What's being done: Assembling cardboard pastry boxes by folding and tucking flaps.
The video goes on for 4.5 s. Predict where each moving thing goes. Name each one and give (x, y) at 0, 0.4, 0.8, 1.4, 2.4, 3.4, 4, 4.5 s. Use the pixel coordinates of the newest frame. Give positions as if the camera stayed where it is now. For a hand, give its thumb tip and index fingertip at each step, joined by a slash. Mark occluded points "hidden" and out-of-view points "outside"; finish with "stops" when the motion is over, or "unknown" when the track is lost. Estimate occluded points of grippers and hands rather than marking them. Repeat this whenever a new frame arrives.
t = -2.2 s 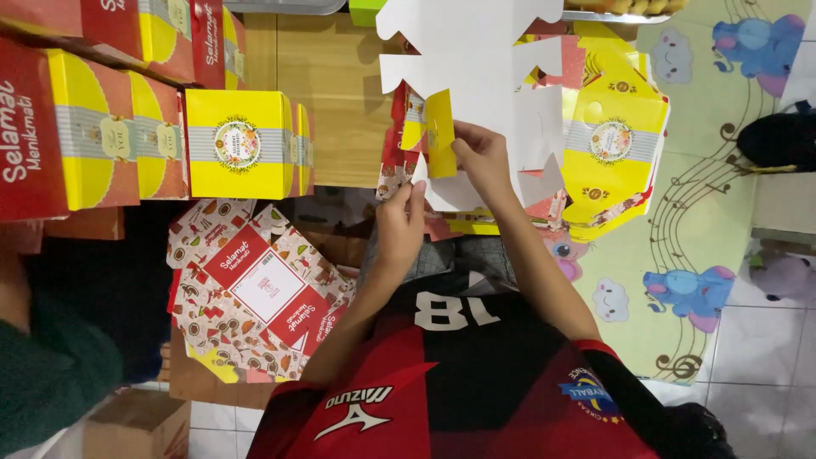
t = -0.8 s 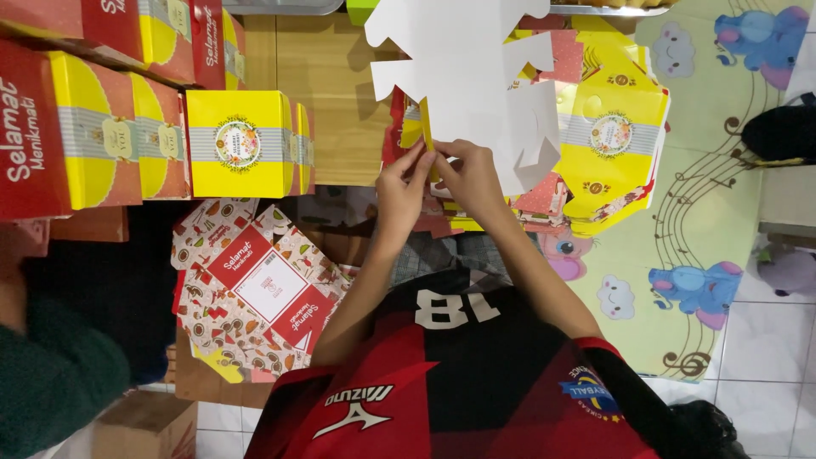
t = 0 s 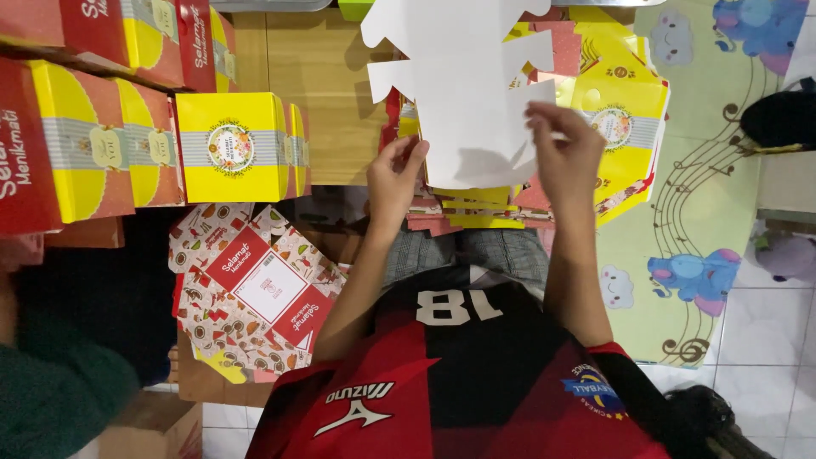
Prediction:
yellow and pink cardboard pastry box: (465, 92) (467, 87) (461, 90) (488, 98) (531, 142) (537, 142) stops
left hand: (431, 141)/(413, 137) (491, 173)/(476, 149) (520, 188)/(525, 167) (446, 212)/(460, 216) (433, 174)/(433, 168) (450, 181)/(462, 167) (439, 182)/(453, 166) (448, 178)/(457, 175)
right hand: (538, 123)/(529, 106) (567, 136)/(559, 121) (538, 147)/(531, 114) (512, 166)/(518, 162) (481, 171)/(475, 165) (480, 179)/(470, 180) (541, 222)/(518, 170) (542, 204)/(534, 198)

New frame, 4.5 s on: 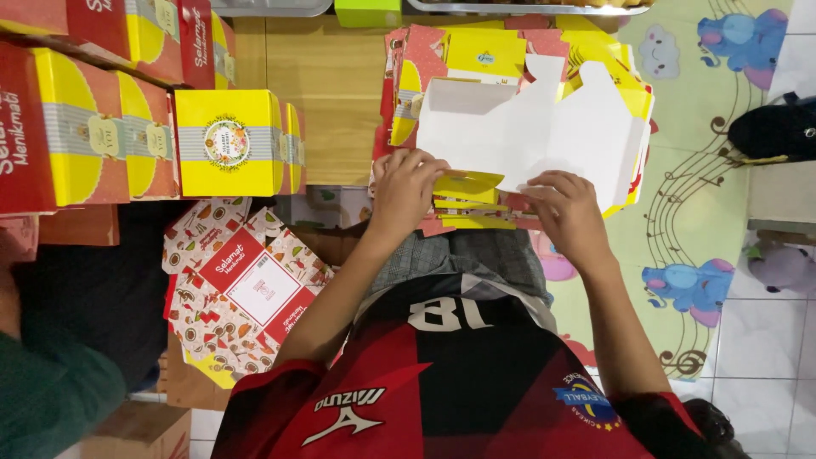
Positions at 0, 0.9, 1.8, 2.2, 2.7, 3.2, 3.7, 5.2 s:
yellow and pink cardboard pastry box: (525, 138) (518, 128) (516, 127) (509, 138) (510, 133) (484, 152) (484, 133) (480, 143)
left hand: (438, 174)/(448, 171) (448, 174)/(454, 176) (458, 179)/(459, 181) (467, 191)/(462, 175) (459, 101)/(462, 99) (423, 129)/(434, 125) (427, 159)/(420, 137) (441, 160)/(451, 144)
right hand: (531, 201)/(522, 195) (487, 176)/(492, 171) (495, 172)/(493, 167) (511, 122)/(508, 113) (490, 59)/(500, 33) (499, 143)/(483, 135) (520, 153)/(499, 156) (526, 175)/(516, 163)

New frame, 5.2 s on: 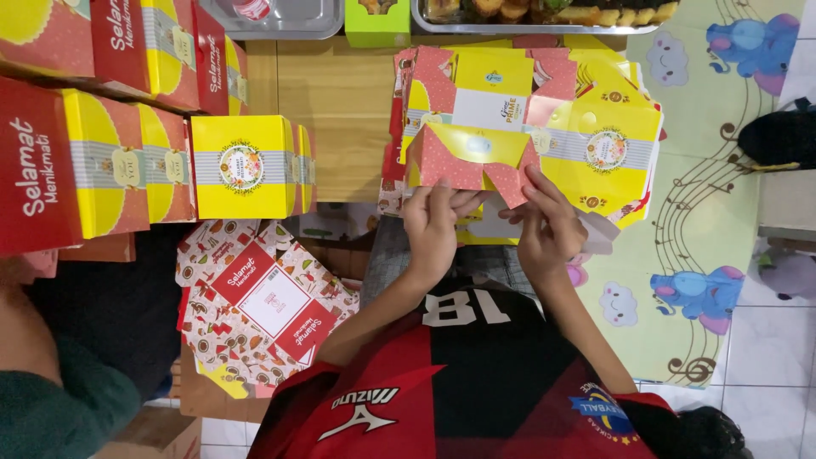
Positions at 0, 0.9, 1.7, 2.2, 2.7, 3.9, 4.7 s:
yellow and pink cardboard pastry box: (491, 168) (490, 169) (491, 168) (490, 170) (491, 171) (529, 137) (525, 140)
left hand: (452, 185)/(462, 168) (448, 191)/(447, 166) (448, 192)/(448, 167) (453, 199)/(456, 174) (471, 199)/(475, 174) (464, 192)/(478, 181) (466, 133)/(466, 124)
right hand: (537, 201)/(527, 189) (535, 204)/(517, 200) (538, 207)/(519, 213) (536, 202)/(514, 210) (511, 194)/(502, 183) (477, 122)/(466, 117) (525, 190)/(550, 172)

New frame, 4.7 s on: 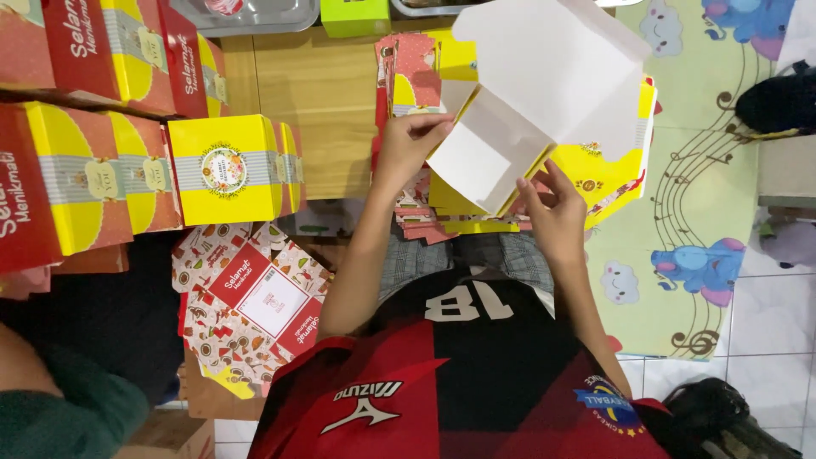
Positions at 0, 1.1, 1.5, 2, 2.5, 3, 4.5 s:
yellow and pink cardboard pastry box: (513, 128) (483, 129) stops
left hand: (453, 123)/(452, 114) (441, 157)/(422, 127) (429, 165)/(421, 131) (434, 169)/(425, 132) (434, 170)/(425, 134) (433, 171)/(424, 133) (367, 70)/(359, 42)
right hand: (515, 179)/(539, 159) (517, 164)/(530, 138) (530, 161)/(538, 137) (527, 153)/(536, 131) (519, 147)/(523, 132) (515, 159)/(532, 136) (602, 73)/(610, 51)

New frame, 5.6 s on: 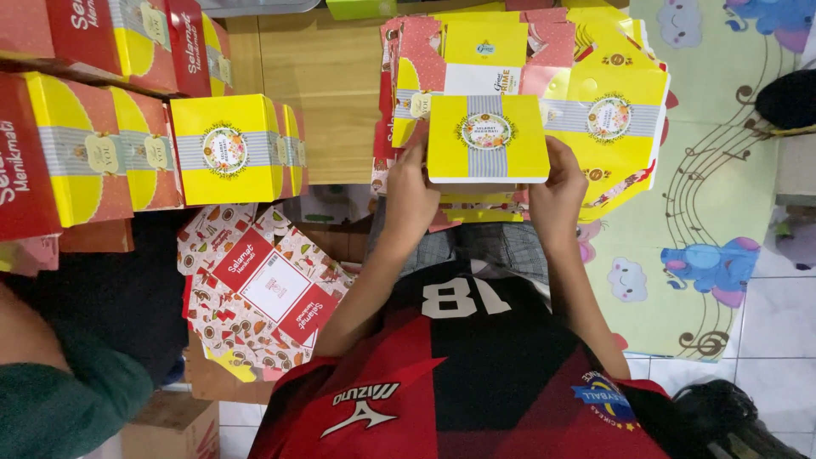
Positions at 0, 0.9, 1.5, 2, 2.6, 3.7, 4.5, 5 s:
left hand: (443, 169)/(428, 131) (446, 167)/(431, 133) (443, 182)/(437, 126) (463, 194)/(440, 126) (461, 184)/(441, 135) (449, 185)/(440, 139) (513, 183)/(528, 154) (508, 181)/(526, 158)
right hand: (521, 158)/(539, 132) (510, 158)/(532, 127) (522, 165)/(554, 110) (522, 174)/(529, 129) (518, 185)/(528, 135) (528, 180)/(523, 158) (534, 175)/(538, 145) (537, 176)/(537, 147)

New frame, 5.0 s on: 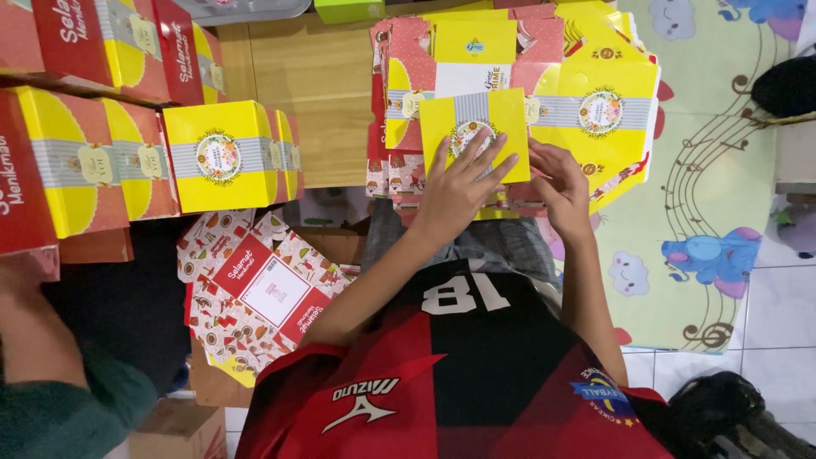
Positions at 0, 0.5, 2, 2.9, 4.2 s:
yellow and pink cardboard pastry box: (474, 138) (473, 137) (465, 139) (463, 137) (447, 132)
left hand: (504, 180)/(521, 157) (502, 182)/(520, 157) (445, 179)/(427, 149) (463, 199)/(438, 117) (446, 189)/(414, 136)
right hand: (532, 174)/(531, 145) (535, 173)/(521, 160) (506, 179)/(517, 152) (489, 170)/(510, 115) (482, 167)/(508, 129)

